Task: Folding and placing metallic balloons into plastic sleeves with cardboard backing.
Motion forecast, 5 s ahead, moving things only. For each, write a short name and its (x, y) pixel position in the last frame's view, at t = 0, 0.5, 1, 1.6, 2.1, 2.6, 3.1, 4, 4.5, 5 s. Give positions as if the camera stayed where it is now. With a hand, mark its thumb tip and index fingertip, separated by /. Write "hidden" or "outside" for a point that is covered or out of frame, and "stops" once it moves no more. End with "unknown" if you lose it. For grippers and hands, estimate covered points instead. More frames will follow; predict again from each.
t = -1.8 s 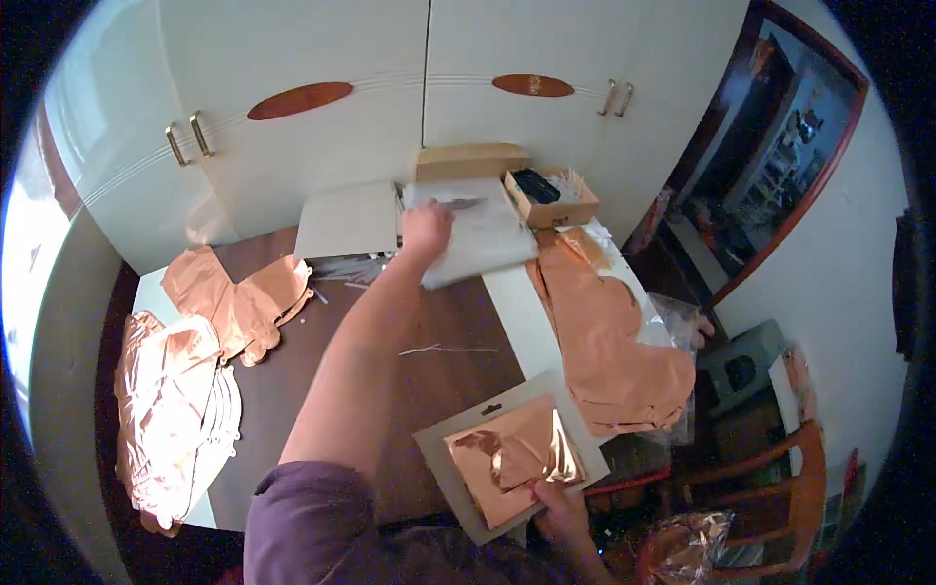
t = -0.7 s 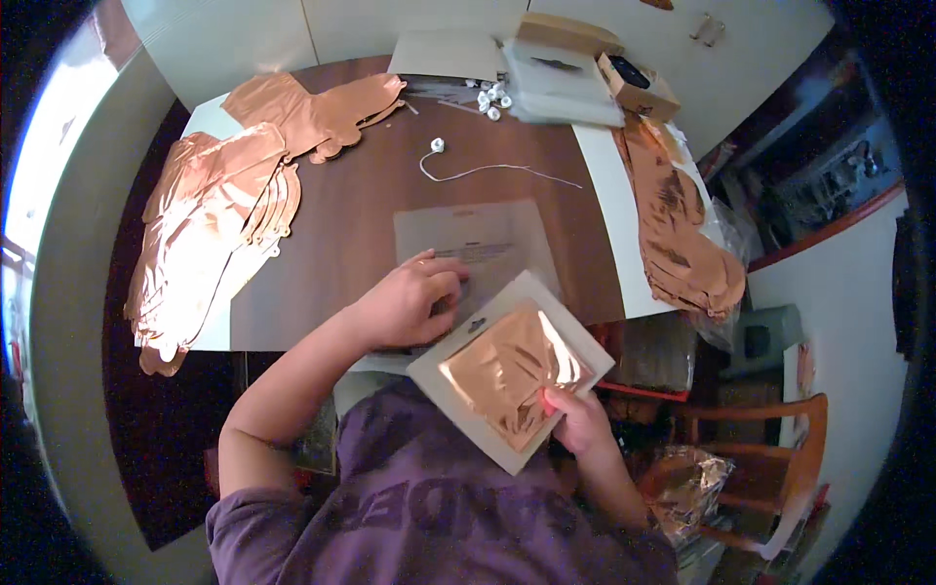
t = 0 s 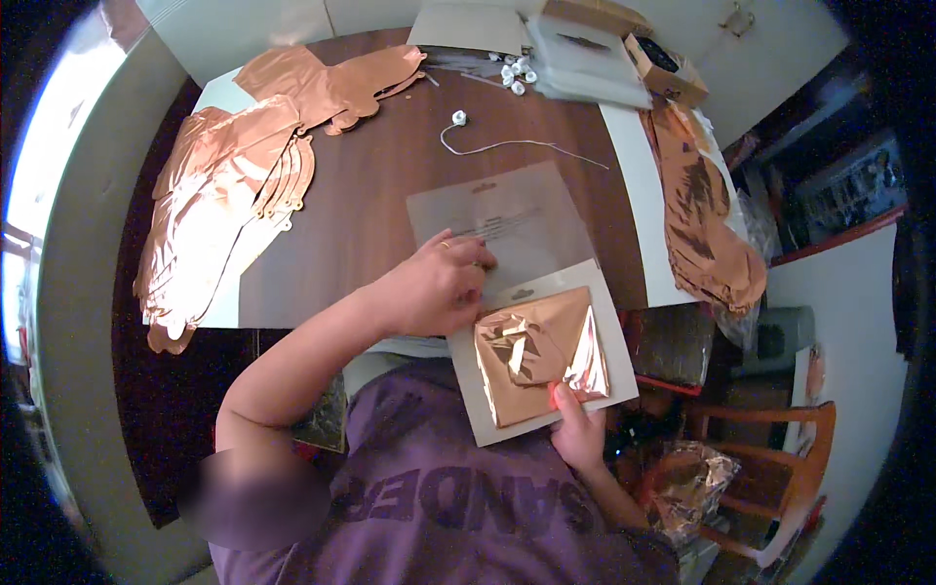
folded rose-gold balloon with cardboard backing: (541, 352) (507, 329) (493, 331) (491, 336) (488, 334) (489, 320) (469, 366) (474, 342) (478, 291) (477, 281)
clear plastic sleeve: (502, 241) (484, 224) (465, 218) (456, 221) (475, 227) (484, 236) (459, 299) (472, 336) (476, 287) (475, 277)
left hand: (476, 313)/(468, 302) (488, 300)/(495, 288) (419, 264)/(420, 248) (447, 297)/(430, 264) (478, 327)/(490, 300) (447, 333)/(458, 305) (412, 338)/(408, 307) (427, 412)/(372, 330) (433, 373)/(385, 294) (502, 280)/(473, 214)
right hand: (558, 385)/(556, 375) (525, 363)/(512, 362) (515, 365)/(502, 362) (510, 371)/(496, 372) (503, 370)/(491, 366) (508, 362)/(488, 364) (528, 418)/(509, 392) (543, 388)/(555, 351) (532, 365)/(556, 320) (495, 348)/(480, 350)

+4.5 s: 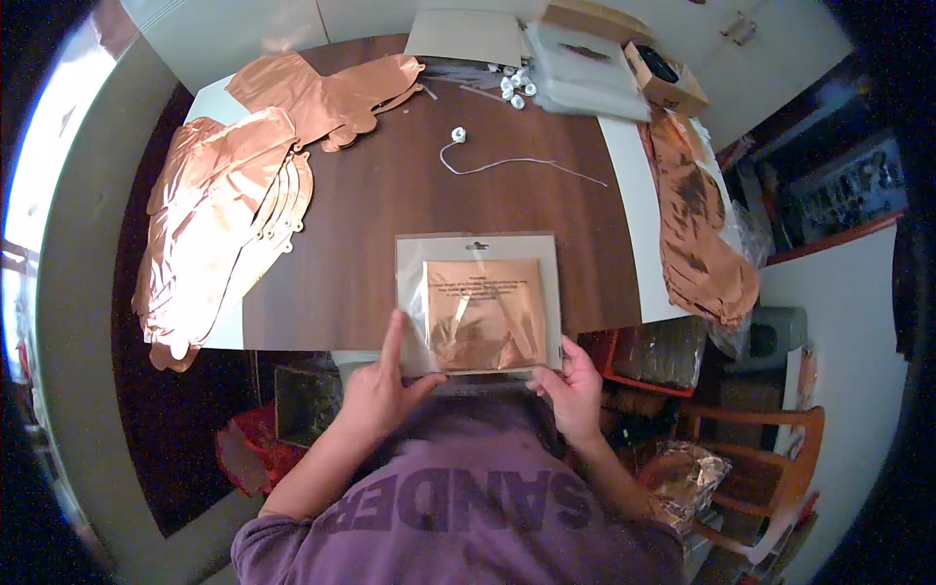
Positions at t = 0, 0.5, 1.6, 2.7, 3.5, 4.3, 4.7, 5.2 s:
folded rose-gold balloon with cardboard backing: (480, 307) (480, 298) (477, 288) (480, 293) (469, 272) stops
clear plastic sleeve: (478, 304) (479, 295) (475, 285) (478, 290) (468, 270) stops
thin clear straw: (480, 92) (480, 92) (480, 92) (480, 92) (480, 92) (484, 109) (554, 287) (524, 343)
left hand: (437, 387)/(390, 312) (504, 298)/(476, 232) (490, 285)/(455, 223) (456, 357)/(452, 295) (471, 341)/(483, 298) (463, 352)/(476, 308) (455, 353)/(472, 319) (475, 326)/(480, 314)
right hand: (532, 378)/(554, 334) (496, 362)/(481, 363) (500, 349)/(486, 352) (500, 355)/(490, 358) (537, 345)/(564, 334) (496, 117)/(502, 110) (566, 309)/(572, 299) (535, 348)/(537, 342)

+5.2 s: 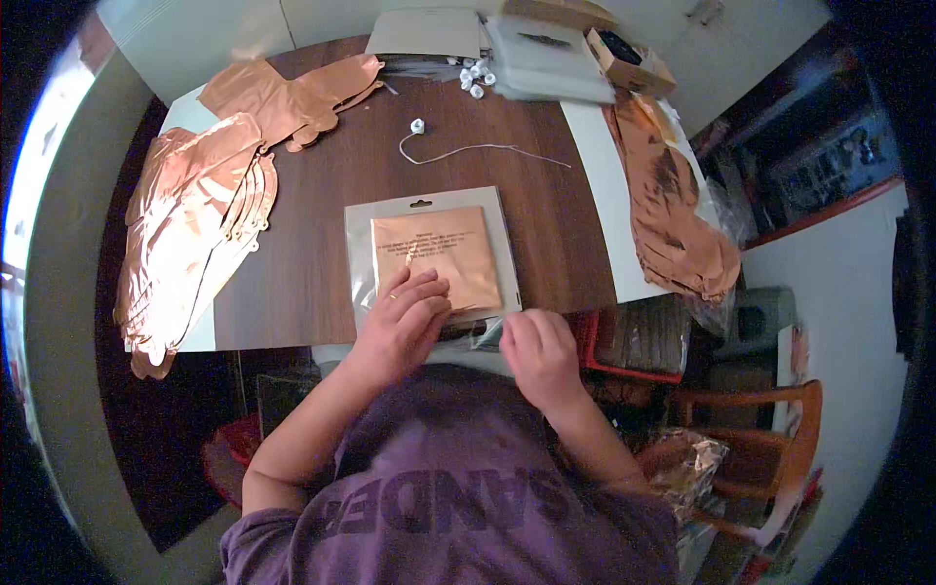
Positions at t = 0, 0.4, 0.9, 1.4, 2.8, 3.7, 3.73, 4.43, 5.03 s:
left hand: (441, 315)/(444, 302) (448, 327)/(451, 306) (445, 330)/(447, 309) (454, 340)/(475, 313) (434, 359)/(449, 340) (249, 394)/(248, 409) (253, 394)/(249, 407) (345, 387)/(334, 361) (371, 338)/(361, 323)
right hand: (505, 335)/(505, 328) (508, 340)/(514, 298) (508, 314)/(513, 293) (517, 327)/(516, 303) (486, 335)/(495, 327) (512, 341)/(521, 335) (515, 340)/(525, 333) (510, 334)/(495, 288) (505, 311)/(523, 289)

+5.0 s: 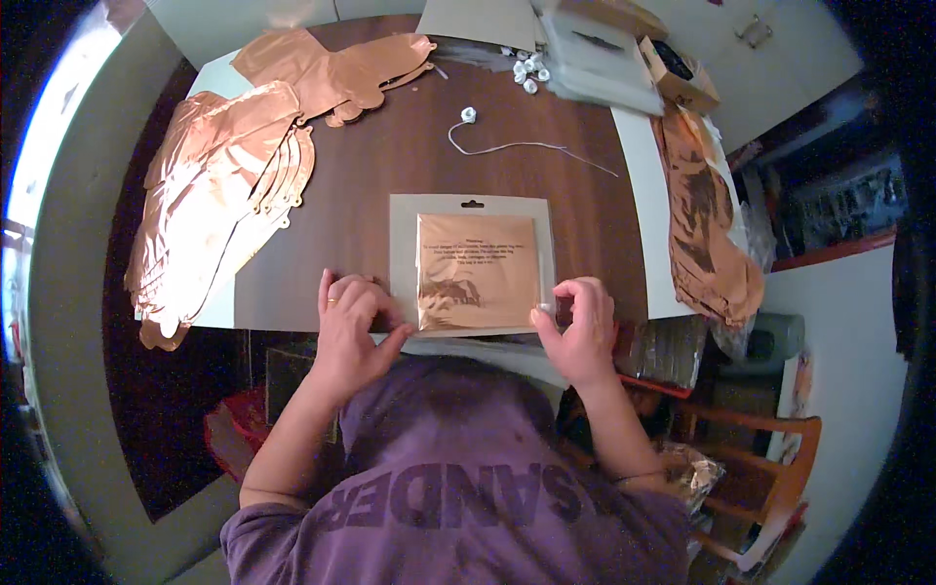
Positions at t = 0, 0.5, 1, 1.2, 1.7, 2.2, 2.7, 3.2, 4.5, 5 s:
folded rose-gold balloon with cardboard backing: (474, 268) (466, 278) (563, 267) (566, 247) hidden hidden hidden hidden hidden hidden
clear plastic sleeve: (472, 265) (464, 275) (564, 259) (563, 244) hidden hidden hidden hidden hidden hidden
white ribbon roll: (468, 114) (468, 114) (468, 114) (468, 114) (468, 114) (468, 114) (471, 119) (494, 186) (452, 268) (439, 251)
left hand: (400, 328)/(391, 314) (423, 338)/(444, 298) (419, 306)/(438, 269) (393, 296)/(402, 269) (372, 346)/(386, 336) (360, 270)/(366, 254) (425, 152)/(428, 143) (454, 199)/(449, 184) (429, 273)/(432, 250) (424, 264)/(408, 252)
right hand: (538, 314)/(559, 294) (557, 335)/(572, 318) (650, 292)/(636, 269) (645, 302)/(637, 283) (671, 358)/(669, 357) (609, 360)/(617, 357) (473, 128)/(480, 122) (499, 196)/(498, 195) (452, 311)/(441, 297) (444, 277)/(441, 271)

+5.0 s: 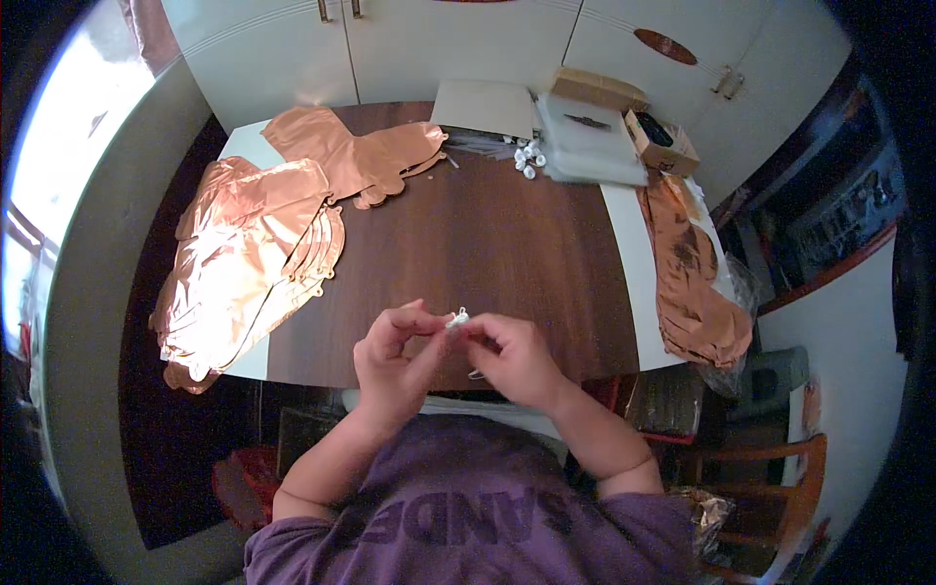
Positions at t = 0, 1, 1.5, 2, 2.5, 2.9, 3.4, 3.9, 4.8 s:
white ribbon roll: (458, 320) (495, 342) (467, 312) (488, 335) (498, 341) (486, 323) (494, 335) (487, 329) (489, 345)
left hand: (445, 331)/(432, 321) (469, 349)/(469, 343) (460, 338)/(456, 329) (474, 350)/(469, 343) (474, 345)/(470, 339) (473, 332)/(466, 331) (481, 342)/(474, 338) (475, 338)/(466, 333) (478, 362)/(473, 352)
right hand: (460, 342)/(458, 337) (483, 316)/(482, 313) (473, 366)/(475, 359) (492, 333)/(490, 331) (494, 324)/(494, 320) (487, 322)/(488, 321) (495, 336)/(501, 335) (506, 343)/(505, 304) (491, 343)/(485, 361)

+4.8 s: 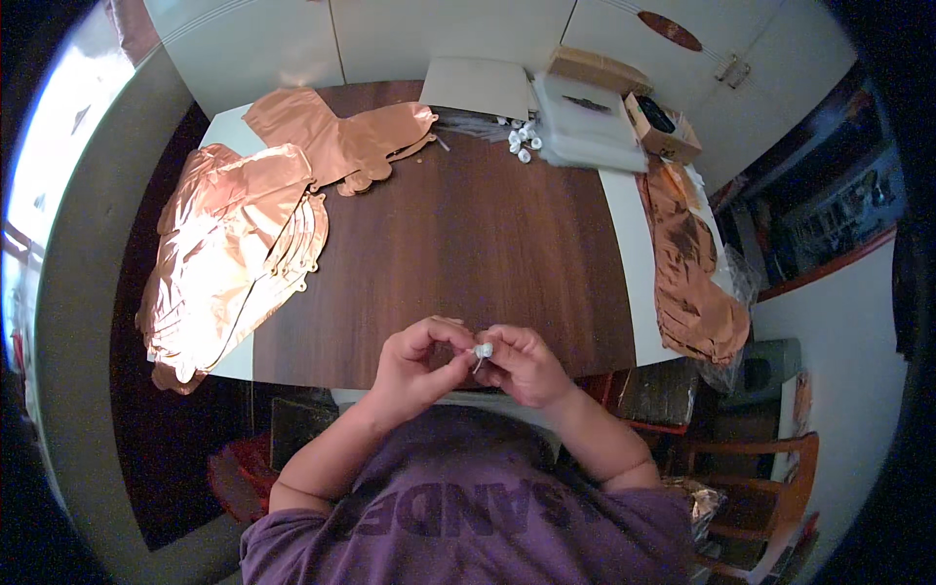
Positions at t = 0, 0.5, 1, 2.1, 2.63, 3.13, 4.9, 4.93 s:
white ribbon roll: (484, 350) (487, 297) (522, 165) (516, 155) (516, 155) (516, 155) hidden hidden
rose-gold number four balloon: hidden hidden hidden (261, 282) (261, 282) (267, 266) (456, 237) (452, 239)
bunch of flat rose-gold balloons: (224, 241) (224, 241) (224, 241) (223, 241) (212, 234) (208, 227) (242, 199) (234, 202)
left hand: (472, 362)/(466, 352) (473, 324)/(479, 308) (446, 318)/(452, 295) (212, 303)/(199, 292) (212, 281)/(209, 281) (168, 272)/(166, 268) (209, 223)/(188, 217) (202, 231)/(178, 226)
right hand: (485, 341)/(479, 358) (488, 299)/(486, 300) (526, 169)/(535, 172) (473, 311)/(477, 307) (274, 290)/(265, 281) (250, 271)/(255, 267) (562, 287)/(541, 276) (555, 276)/(540, 262)

